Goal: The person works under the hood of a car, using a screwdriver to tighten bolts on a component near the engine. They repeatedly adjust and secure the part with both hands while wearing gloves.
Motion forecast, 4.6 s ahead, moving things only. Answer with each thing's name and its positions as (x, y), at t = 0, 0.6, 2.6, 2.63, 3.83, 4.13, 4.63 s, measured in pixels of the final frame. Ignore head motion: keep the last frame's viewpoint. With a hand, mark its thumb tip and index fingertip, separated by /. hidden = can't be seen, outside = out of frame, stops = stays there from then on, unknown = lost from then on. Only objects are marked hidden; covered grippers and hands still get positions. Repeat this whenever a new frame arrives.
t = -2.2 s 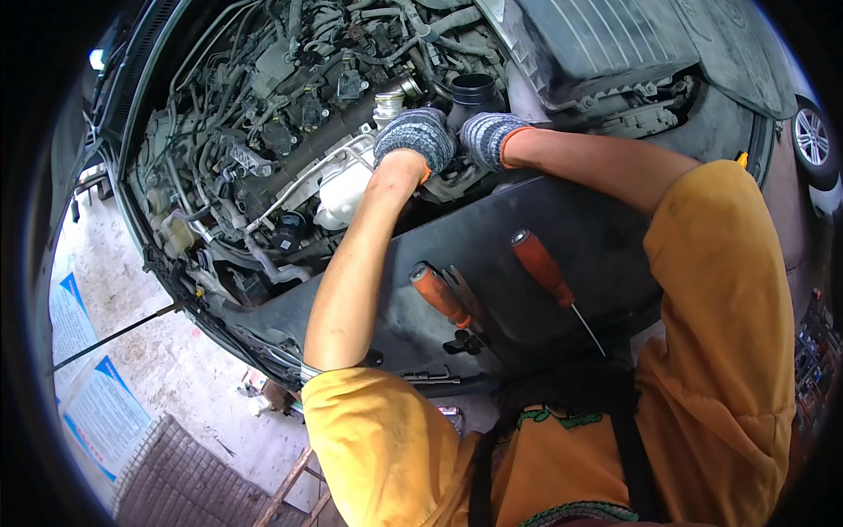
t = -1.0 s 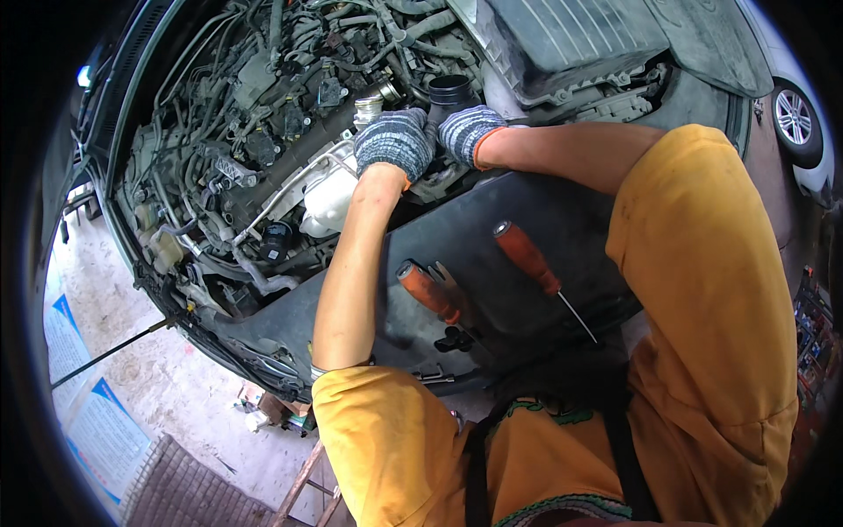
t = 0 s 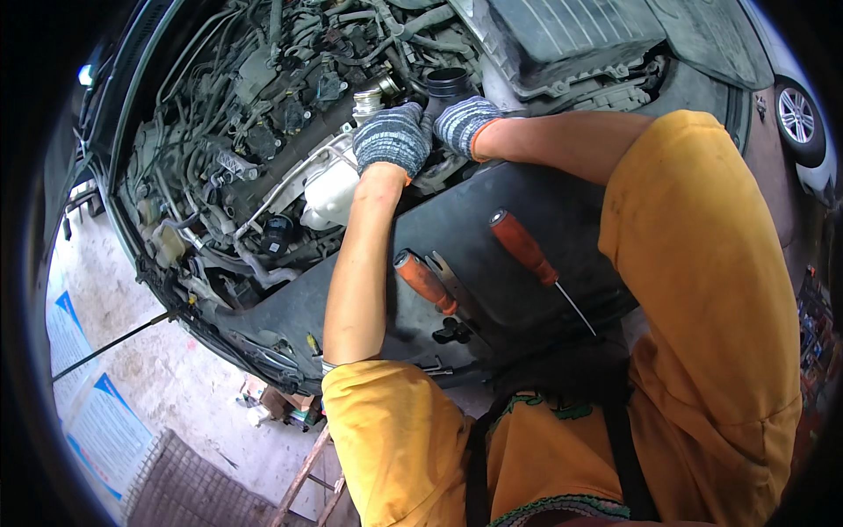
left hand: (427, 120)/(415, 123) (439, 148)/(430, 143) (460, 179)/(459, 173) (460, 178)/(459, 171) (426, 120)/(409, 120) (431, 110)/(412, 109) (436, 114)/(415, 117)
right hand: (451, 128)/(455, 128) (444, 135)/(452, 130) (465, 158)/(459, 144) (465, 158)/(459, 144) (443, 138)/(450, 135) (451, 134)/(453, 133) (451, 133)/(454, 132)

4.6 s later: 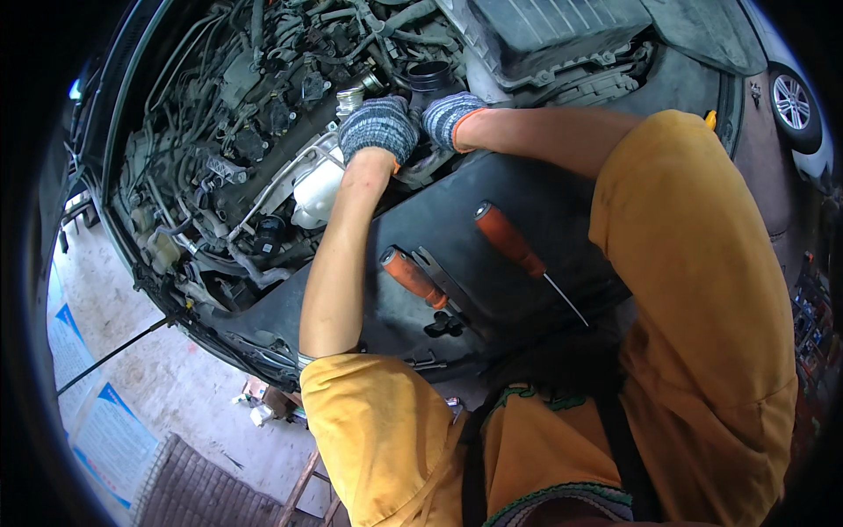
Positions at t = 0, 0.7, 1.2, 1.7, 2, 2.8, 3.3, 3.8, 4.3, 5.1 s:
left hand: (419, 109)/(399, 113) (410, 122)/(400, 123) (421, 127)/(412, 123) (414, 104)/(413, 103) (400, 112)/(397, 108) (406, 112)/(402, 102) (455, 170)/(445, 159) (455, 160)/(451, 164) (449, 171)/(453, 162) (408, 124)/(397, 122)
right hand: (437, 127)/(440, 125) (431, 125)/(437, 124) (433, 126)/(436, 124) (444, 133)/(445, 129) (429, 150)/(428, 142) (436, 141)/(425, 139) (444, 151)/(449, 144) (446, 158)/(445, 146) (443, 154)/(443, 146) (439, 136)/(433, 130)

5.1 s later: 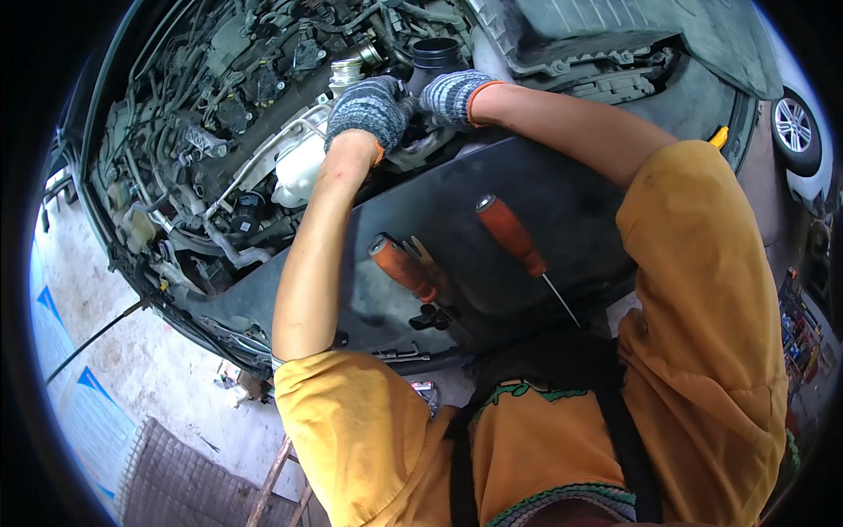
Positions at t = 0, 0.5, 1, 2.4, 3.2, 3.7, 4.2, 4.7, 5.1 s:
small metal wrench: (412, 104) (415, 99) hidden (422, 116) (426, 117) hidden hidden hidden hidden
left hand: (410, 99)/(397, 96) (403, 85)/(398, 75) (411, 97)/(403, 91) (401, 76)/(400, 60) (408, 87)/(408, 74) (448, 151)/(437, 147) (450, 157)/(441, 150) (451, 149)/(448, 139) (451, 142)/(448, 140)
right hand: (440, 115)/(434, 108) (438, 111)/(435, 103) (446, 106)/(443, 100) (443, 139)/(442, 125) (434, 124)/(440, 123) (443, 133)/(444, 121) stops

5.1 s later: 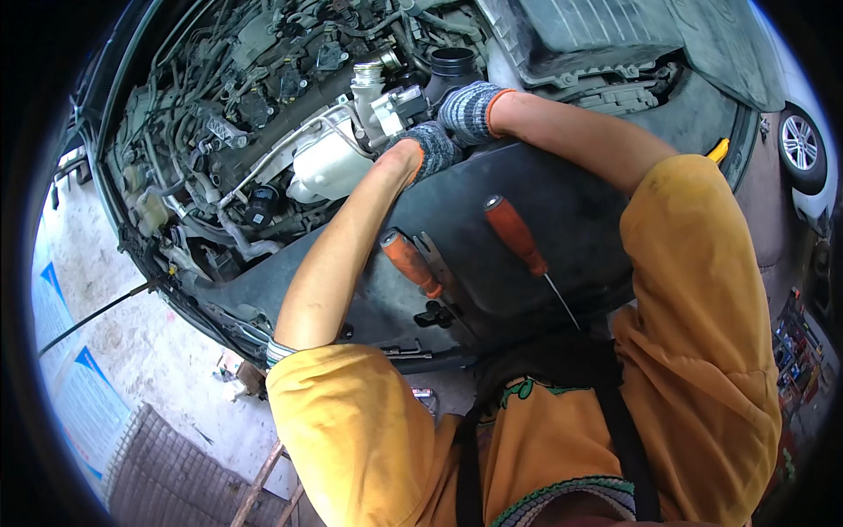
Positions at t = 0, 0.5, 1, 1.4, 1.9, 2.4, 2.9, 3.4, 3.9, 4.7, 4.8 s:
left hand: (463, 147)/(460, 146) (426, 101)/(419, 102) (420, 102)/(419, 92) (429, 92)/(416, 82) (424, 84)/(418, 74) (427, 93)/(419, 83) (429, 103)/(427, 91) (446, 129)/(437, 117) (454, 158)/(452, 148) (429, 102)/(421, 94) (427, 97)/(421, 88)
right hand: (460, 139)/(457, 129) (458, 118)/(455, 115) (455, 112)/(453, 107) (450, 108)/(454, 105) (448, 110)/(455, 106) (451, 110)/(456, 108) (449, 105)/(455, 103) (452, 116)/(454, 113) (462, 120)/(458, 117) (455, 114)/(453, 111) (454, 112)/(453, 109)

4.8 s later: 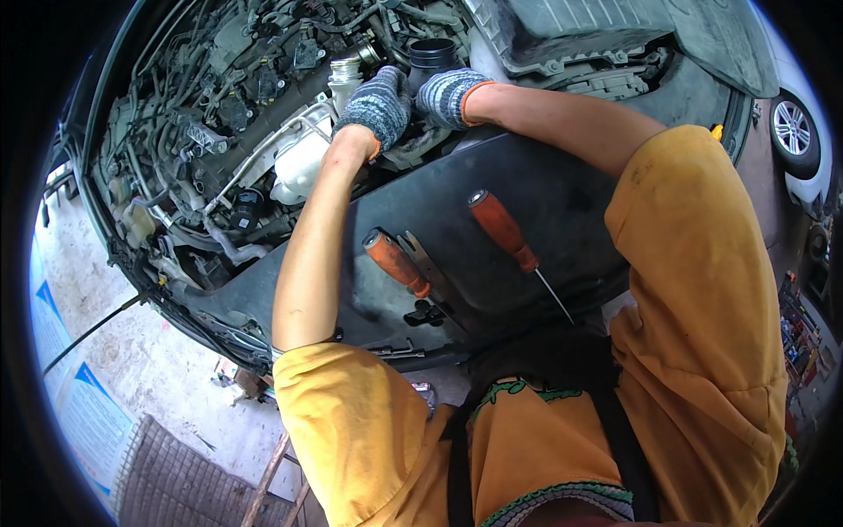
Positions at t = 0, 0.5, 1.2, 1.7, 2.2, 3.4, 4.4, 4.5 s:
left hand: (406, 91)/(400, 83) (406, 85)/(401, 75) (404, 94)/(402, 84) (414, 106)/(407, 89) (401, 96)/(401, 81) (405, 89)/(404, 73) (391, 100)/(392, 84) (388, 102)/(390, 86)
right hand: (435, 106)/(434, 102) (431, 103)/(435, 102) (429, 102)/(435, 102) (431, 104)/(435, 103) (418, 99)/(434, 100) (423, 156)/(434, 131) (428, 147)/(442, 135) (428, 146)/(441, 134)

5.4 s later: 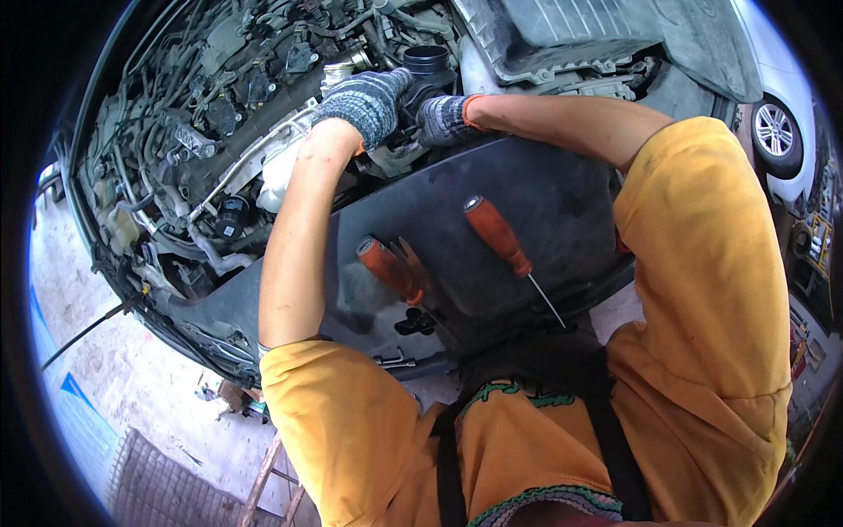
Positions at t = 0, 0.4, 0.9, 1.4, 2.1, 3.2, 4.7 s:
small metal wrench: (407, 130) (404, 132) hidden hidden hidden (406, 120) (404, 110)
left hand: (384, 100)/(401, 79) (394, 84)/(403, 64) (431, 158)/(437, 144) (430, 163)/(430, 150) (422, 170)/(408, 163) (404, 95)/(387, 97) (402, 89)/(386, 97)
right hand: (420, 146)/(427, 136) (410, 158)/(407, 142) (430, 149)/(428, 139) (429, 150)/(433, 137) (428, 152)/(418, 144) (414, 123)/(418, 111) (424, 113)/(426, 110)

